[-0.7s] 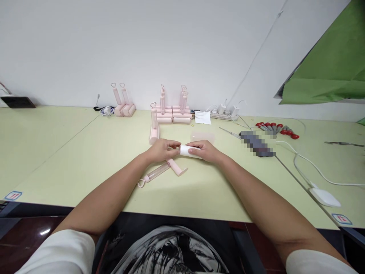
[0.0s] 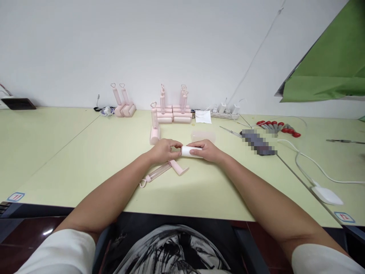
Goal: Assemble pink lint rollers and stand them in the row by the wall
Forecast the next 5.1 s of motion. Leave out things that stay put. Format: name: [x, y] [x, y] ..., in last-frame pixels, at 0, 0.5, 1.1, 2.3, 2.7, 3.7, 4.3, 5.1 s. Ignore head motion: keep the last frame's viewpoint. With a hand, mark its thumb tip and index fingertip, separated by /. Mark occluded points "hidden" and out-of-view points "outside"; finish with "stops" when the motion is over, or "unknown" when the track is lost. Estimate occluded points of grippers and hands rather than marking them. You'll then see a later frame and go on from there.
white lint roll: [191, 152] [193, 150] [195, 151] [198, 147] [192, 149] [184, 138] [183, 138] [182, 136]
left hand: [180, 154]/[183, 148] [180, 152]/[185, 143] [181, 154]/[184, 146] [177, 153]/[178, 148] [185, 152]/[186, 140] [178, 139]/[176, 132] [178, 139]/[175, 131] [176, 135]/[173, 131]
right hand: [189, 152]/[185, 149] [190, 147]/[185, 147] [191, 148]/[187, 149] [195, 143]/[194, 145] [189, 145]/[187, 146] [196, 142]/[197, 136] stops

